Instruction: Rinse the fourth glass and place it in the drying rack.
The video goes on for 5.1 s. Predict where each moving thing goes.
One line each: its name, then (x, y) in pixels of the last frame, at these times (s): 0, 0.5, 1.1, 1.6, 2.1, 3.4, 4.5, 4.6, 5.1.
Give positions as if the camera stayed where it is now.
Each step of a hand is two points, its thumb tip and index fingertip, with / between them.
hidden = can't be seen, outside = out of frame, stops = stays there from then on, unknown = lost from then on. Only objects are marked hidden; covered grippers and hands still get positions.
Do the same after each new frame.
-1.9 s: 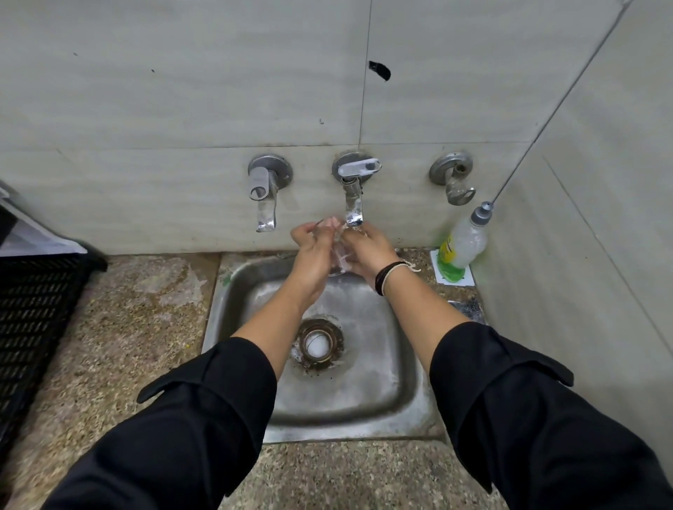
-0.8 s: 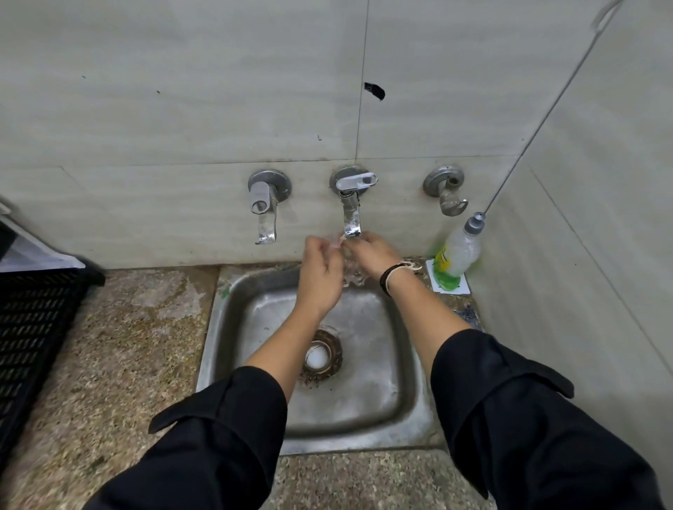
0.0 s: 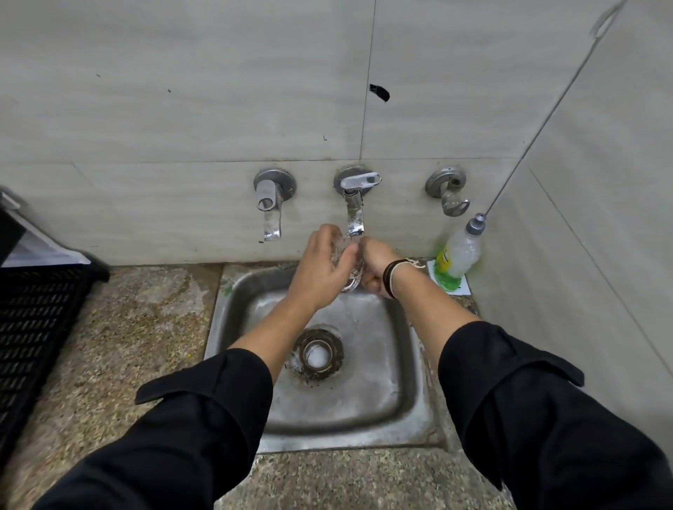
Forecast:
small clear drinking glass: (350, 263) (351, 262) (340, 279) (325, 249) (331, 244) (334, 254) (337, 239) (341, 257) (331, 260)
left hand: (351, 245)/(341, 238) (355, 244)/(344, 236) (348, 253)/(348, 258) (340, 236)/(316, 243) (352, 244)/(345, 245) (351, 283)/(334, 250) (342, 257)/(332, 236) (349, 280)/(339, 247) (346, 255)/(340, 244)
right hand: (365, 249)/(356, 257) (367, 251)/(360, 257) (324, 288)/(342, 287) (333, 277)/(346, 240) (331, 265)/(348, 247) (356, 289)/(337, 272) (348, 285)/(322, 259) (378, 283)/(339, 265) (346, 242)/(340, 250)

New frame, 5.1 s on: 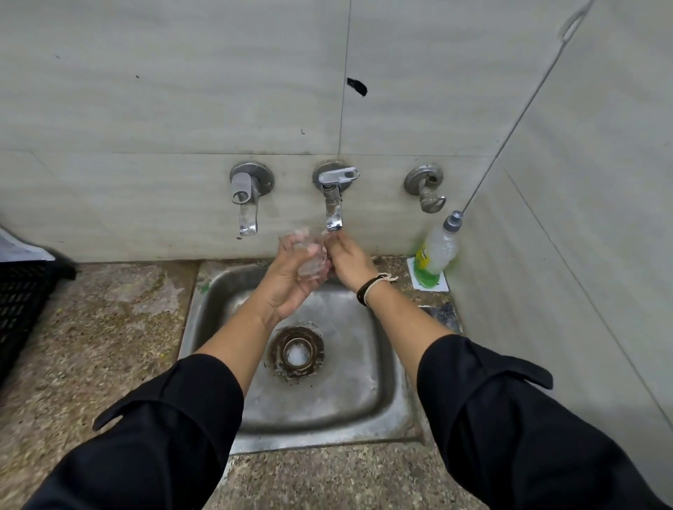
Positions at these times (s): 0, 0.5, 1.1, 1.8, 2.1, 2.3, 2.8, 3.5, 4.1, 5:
small clear drinking glass: (310, 256) (288, 245) (292, 242) (313, 255) (317, 251) (321, 256) (321, 272) (315, 271) (323, 300) outside
left hand: (324, 250)/(319, 240) (299, 238)/(311, 244) (309, 235)/(321, 237) (334, 250)/(331, 250) (319, 227)/(331, 238) (310, 229)/(323, 240) (306, 252)/(321, 276) (276, 256)/(280, 255) (242, 259)/(239, 257) unknown
right hand: (325, 238)/(320, 246) (311, 242)/(303, 251) (302, 287)/(310, 243) (340, 193)/(336, 164) (336, 203)/(338, 177) (332, 226)/(338, 215) (315, 261)/(338, 248) (326, 252)/(356, 235) (330, 283)/(356, 255) outside

